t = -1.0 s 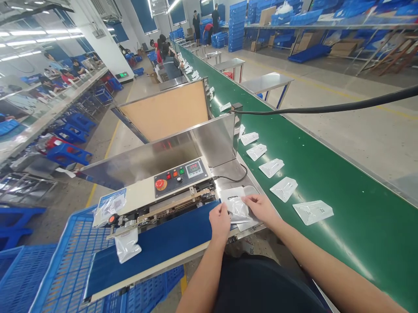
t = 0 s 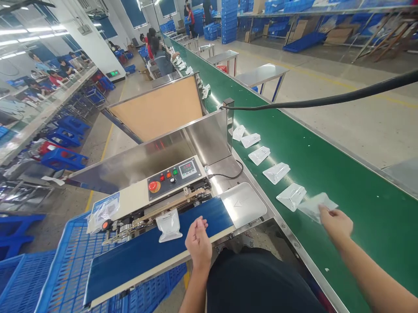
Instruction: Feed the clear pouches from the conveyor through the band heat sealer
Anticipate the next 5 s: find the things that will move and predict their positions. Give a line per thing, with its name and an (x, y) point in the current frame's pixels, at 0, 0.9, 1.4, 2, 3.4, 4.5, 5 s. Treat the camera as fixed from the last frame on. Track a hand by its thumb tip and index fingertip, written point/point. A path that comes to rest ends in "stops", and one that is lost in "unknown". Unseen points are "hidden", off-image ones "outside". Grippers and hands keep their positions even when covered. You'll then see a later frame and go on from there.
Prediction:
clear plastic pouch: (317, 207) (223, 202) (191, 215) (191, 215) hidden hidden hidden
clear plastic pouch: (291, 197) (291, 197) (291, 197) (292, 195) (98, 254) stops
clear plastic pouch: (276, 172) (276, 172) (276, 172) (284, 174) (208, 212) (200, 211) (170, 221)
clear plastic pouch: (259, 155) (259, 155) (259, 155) (259, 155) (259, 155) (259, 155) (304, 207)
left hand: (200, 220)/(202, 217) (213, 198)/(216, 202) (169, 232)/(166, 228) (204, 215)/(204, 212) (217, 208)/(218, 200) (188, 211)/(189, 211) (173, 228)/(172, 225)
right hand: (319, 199)/(322, 209) (228, 191)/(232, 197) (300, 189)/(309, 195) (286, 179)/(288, 183) (219, 192)/(217, 188) (227, 184)/(229, 188) (305, 191)/(307, 191)

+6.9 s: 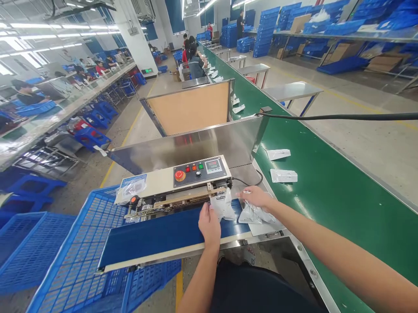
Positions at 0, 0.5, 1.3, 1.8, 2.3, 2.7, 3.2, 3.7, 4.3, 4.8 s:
clear plastic pouch: (222, 206) (193, 215) (193, 215) (193, 215) hidden hidden hidden hidden hidden hidden
clear plastic pouch: (250, 214) (241, 219) (227, 204) (143, 217) (143, 217) (143, 217) (143, 217) hidden hidden hidden
clear plastic pouch: (264, 216) (271, 231) (253, 211) (269, 222) (260, 209) (233, 200) (220, 187) stops
clear plastic pouch: (283, 176) (283, 176) (283, 176) (283, 176) (283, 176) (283, 176) (303, 194) (313, 203) (265, 199) (233, 203)
clear plastic pouch: (278, 154) (278, 154) (278, 154) (278, 154) (278, 154) (278, 154) (278, 154) (322, 152) (283, 213) (263, 216)
left hand: (213, 206)/(213, 206) (232, 209)/(231, 203) (217, 202)/(220, 204) (238, 211)/(243, 209) (236, 202)/(240, 207) (218, 198)/(220, 202) (173, 232)/(170, 228) (185, 242)/(183, 238) (255, 201)/(259, 209) (228, 197)/(230, 204)
right hand: (235, 195)/(243, 200) (244, 196)/(243, 194) (233, 196)/(241, 201) (248, 189)/(239, 192) (252, 199)/(253, 209) (229, 192)/(233, 201) unknown

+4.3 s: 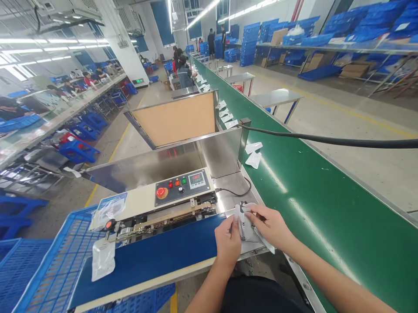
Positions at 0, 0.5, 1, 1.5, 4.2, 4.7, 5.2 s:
clear plastic pouch: (243, 222) (217, 221) (187, 234) (187, 234) hidden hidden hidden
clear plastic pouch: (263, 235) (241, 241) (218, 251) (229, 234) (70, 272) hidden hidden
clear plastic pouch: (253, 160) (253, 160) (253, 160) (253, 160) hidden (269, 192) (223, 220)
clear plastic pouch: (253, 147) (253, 147) (253, 147) (253, 147) hidden (257, 177) (244, 219)
left hand: (239, 218)/(244, 226) (215, 212)/(218, 219) (224, 240)/(225, 231) (224, 219)/(230, 228) unknown
right hand: (247, 213)/(242, 213) (227, 208)/(235, 213) (217, 210)/(219, 215) (233, 218)/(234, 222) unknown

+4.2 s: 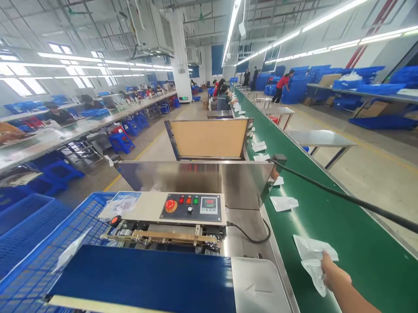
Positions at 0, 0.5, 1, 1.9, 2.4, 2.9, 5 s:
clear plastic pouch: hidden (300, 257) (230, 276) (205, 264) (165, 261) (165, 261) hidden
clear plastic pouch: hidden (286, 229) outside outside (218, 302) (232, 280) (72, 261)
clear plastic pouch: (284, 203) (284, 203) (284, 203) (284, 203) (284, 203) (284, 203) (242, 297)

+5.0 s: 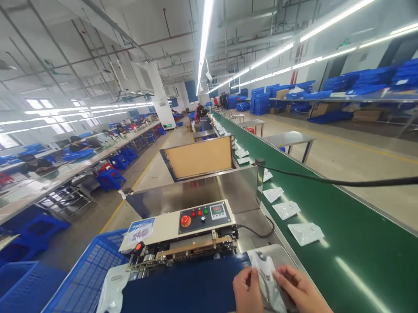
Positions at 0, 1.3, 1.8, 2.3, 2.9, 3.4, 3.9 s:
clear plastic pouch: (265, 276) (192, 277) (192, 277) (192, 277) hidden hidden hidden
clear plastic pouch: (306, 233) hidden (294, 230) (264, 275) (247, 259) (212, 269) (212, 269)
clear plastic pouch: (286, 210) (286, 210) (286, 210) (286, 210) (286, 210) (286, 210) (305, 220)
left hand: (255, 264)/(263, 280) (175, 298)/(171, 297) unknown

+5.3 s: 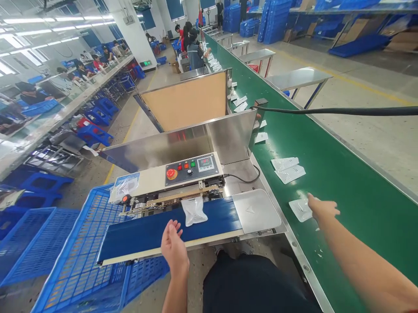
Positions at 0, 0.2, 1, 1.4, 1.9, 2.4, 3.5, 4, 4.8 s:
clear plastic pouch: (301, 209) (303, 207) (245, 207) (225, 202) (194, 210) (194, 210) (194, 210) hidden hidden
clear plastic pouch: (291, 174) (291, 174) (291, 174) (291, 174) (291, 174) (289, 184) (226, 201) (196, 210) (196, 210)
clear plastic pouch: (285, 163) (285, 163) (285, 163) (285, 163) (285, 163) (283, 163) (232, 225) (199, 237) (223, 206)
left hand: (173, 223)/(173, 219) (177, 225)/(178, 221) (236, 203)/(239, 212) (219, 195)/(220, 198) (179, 218)/(176, 215) (186, 221)/(187, 218) (223, 192)/(224, 204) (218, 215)/(216, 209) (224, 195)/(224, 197)

